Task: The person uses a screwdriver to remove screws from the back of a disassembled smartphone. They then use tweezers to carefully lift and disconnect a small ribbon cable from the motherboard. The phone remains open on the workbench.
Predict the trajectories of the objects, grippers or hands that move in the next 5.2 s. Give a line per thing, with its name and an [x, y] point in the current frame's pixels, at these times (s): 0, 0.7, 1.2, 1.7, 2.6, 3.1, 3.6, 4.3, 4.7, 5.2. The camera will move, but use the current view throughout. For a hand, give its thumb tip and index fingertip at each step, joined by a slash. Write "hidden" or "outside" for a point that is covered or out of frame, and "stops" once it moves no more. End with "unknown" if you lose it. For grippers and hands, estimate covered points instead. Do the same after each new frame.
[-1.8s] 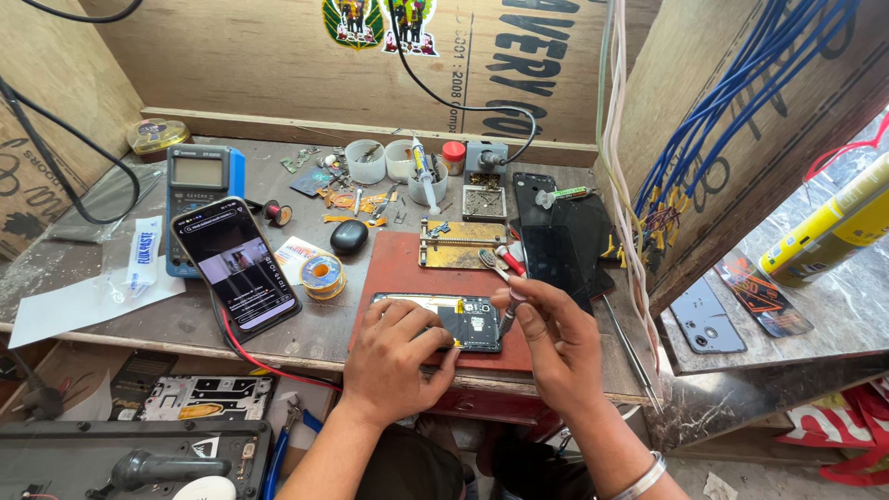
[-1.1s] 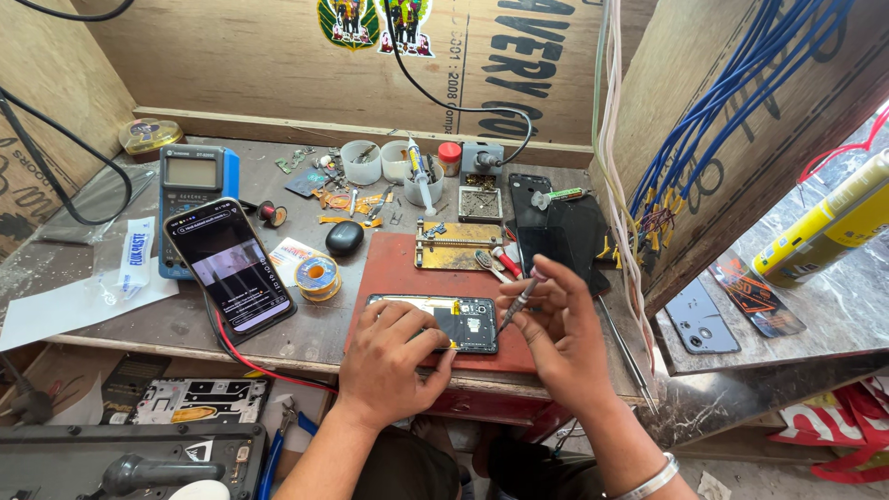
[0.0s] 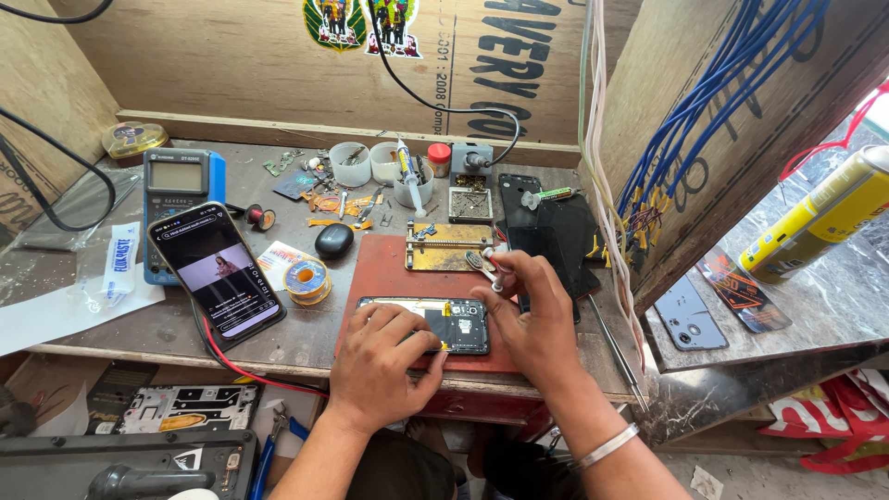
right hand: [479, 290]/[495, 252] [478, 280]/[490, 250] [491, 277]/[487, 249] [480, 287]/[494, 260] [486, 298]/[495, 263] [481, 289]/[491, 245] [500, 288]/[508, 233] [481, 282]/[495, 237] [474, 275]/[486, 231] [483, 257]/[486, 229]

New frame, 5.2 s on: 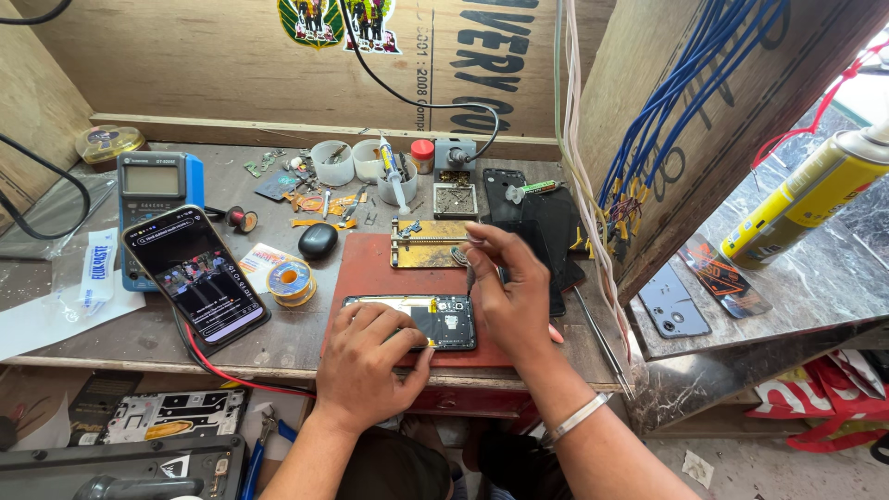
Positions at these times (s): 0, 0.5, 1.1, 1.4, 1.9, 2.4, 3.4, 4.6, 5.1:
silver precision screwdriver: [471, 269] [473, 262] [474, 265] [476, 266] [482, 254] [476, 257] [452, 264] [461, 262] [461, 262]
right hand: [469, 252]/[471, 224] [471, 255]/[474, 226] [481, 255]/[476, 229] [484, 255]/[479, 229] [466, 268]/[485, 214] [472, 265]/[486, 212] [450, 271]/[447, 231] [454, 257]/[460, 226] [464, 254]/[462, 222]

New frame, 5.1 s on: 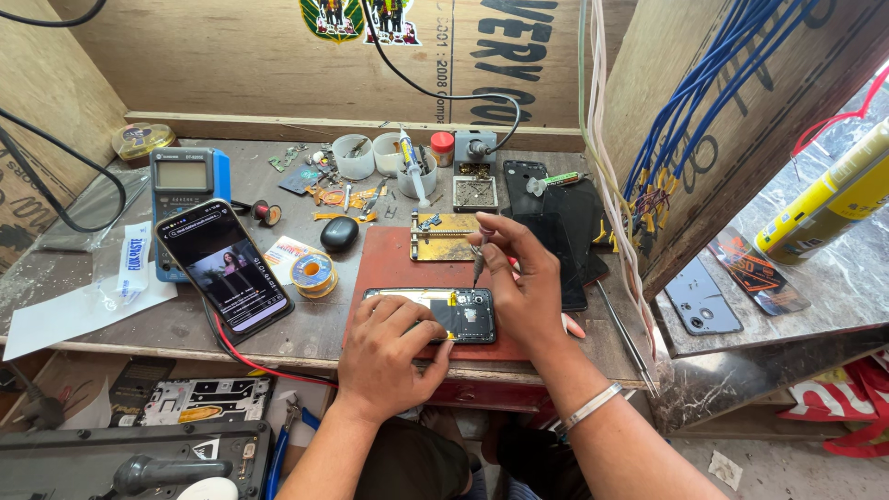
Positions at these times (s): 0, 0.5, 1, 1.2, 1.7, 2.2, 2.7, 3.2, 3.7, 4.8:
right hand: [483, 247]/[481, 215] [480, 249]/[484, 218] [487, 246]/[485, 217] [478, 249]/[487, 217] [491, 247]/[491, 215] [476, 258]/[492, 212] [491, 263]/[502, 202] [475, 267]/[484, 209] [454, 263]/[463, 219] [458, 248]/[460, 216]

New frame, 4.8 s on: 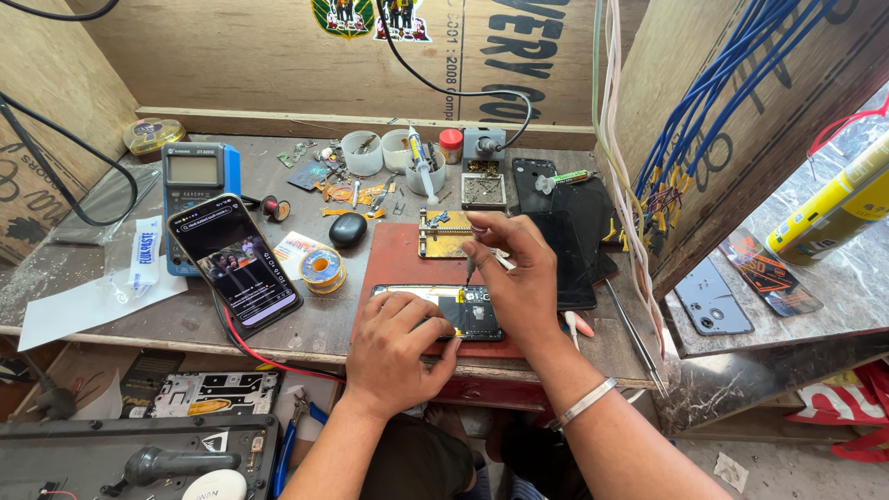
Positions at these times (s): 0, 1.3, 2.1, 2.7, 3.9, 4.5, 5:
silver precision screwdriver: [472, 256] [481, 250] [502, 257] [497, 258] [493, 259] [495, 257] [503, 255]
right hand: [466, 245]/[469, 213] [474, 264]/[492, 205] [499, 277]/[513, 216] [495, 275]/[503, 219] [488, 249]/[490, 221] [492, 254]/[498, 221] [499, 267]/[513, 211]

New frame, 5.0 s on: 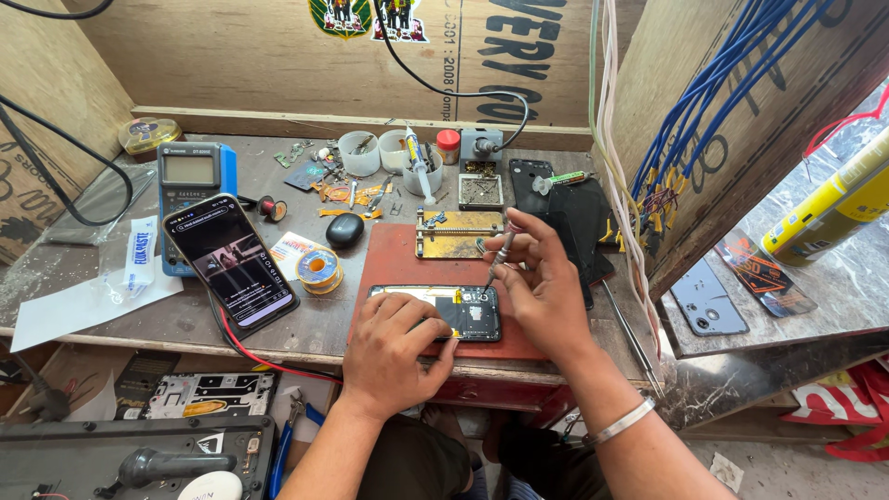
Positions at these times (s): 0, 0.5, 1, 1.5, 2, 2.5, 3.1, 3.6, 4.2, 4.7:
silver precision screwdriver: [500, 256] [526, 260] [492, 275] [480, 277] [457, 279] [465, 278] [467, 278] [467, 275] [480, 269] [510, 272]
right hand: [496, 267]/[510, 212] [524, 271]/[549, 216] [488, 288]/[511, 235] [480, 289]/[491, 236] [456, 282]/[449, 246] [461, 269]/[461, 239] [460, 270]/[463, 238] [466, 268]/[465, 235] [480, 281]/[489, 227] [504, 284]/[529, 228]

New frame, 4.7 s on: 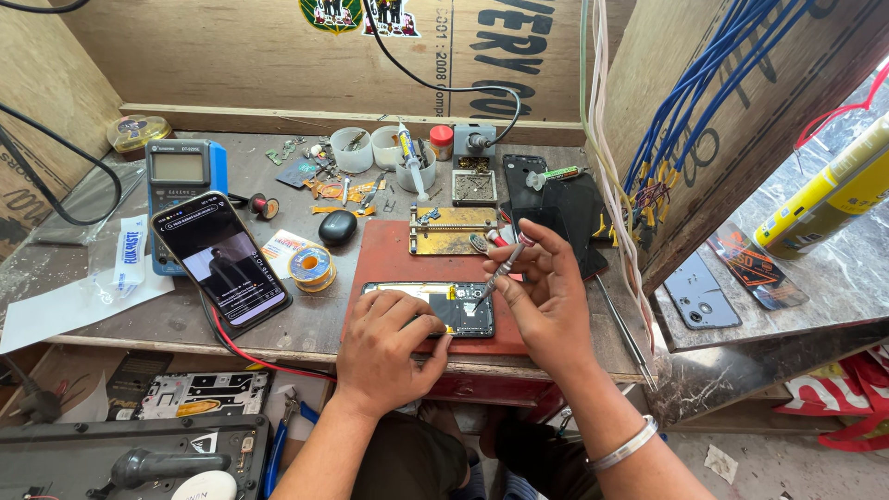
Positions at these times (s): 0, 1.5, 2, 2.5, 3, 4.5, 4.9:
silver precision screwdriver: [504, 268] [485, 267] [480, 272] [490, 271] [482, 263] [506, 270] [540, 271]
left hand: [445, 338]/[437, 333] [443, 339]/[434, 332] [443, 340]/[434, 332] [444, 339]/[435, 332] [433, 340]/[427, 331] [444, 341]/[437, 326] [408, 345]/[412, 277]
right hand: [498, 280]/[523, 223] [484, 288]/[483, 235] [481, 283]/[472, 256] [484, 267]/[486, 237] [479, 269]/[484, 237] [502, 284]/[519, 231] [530, 281]/[575, 241]

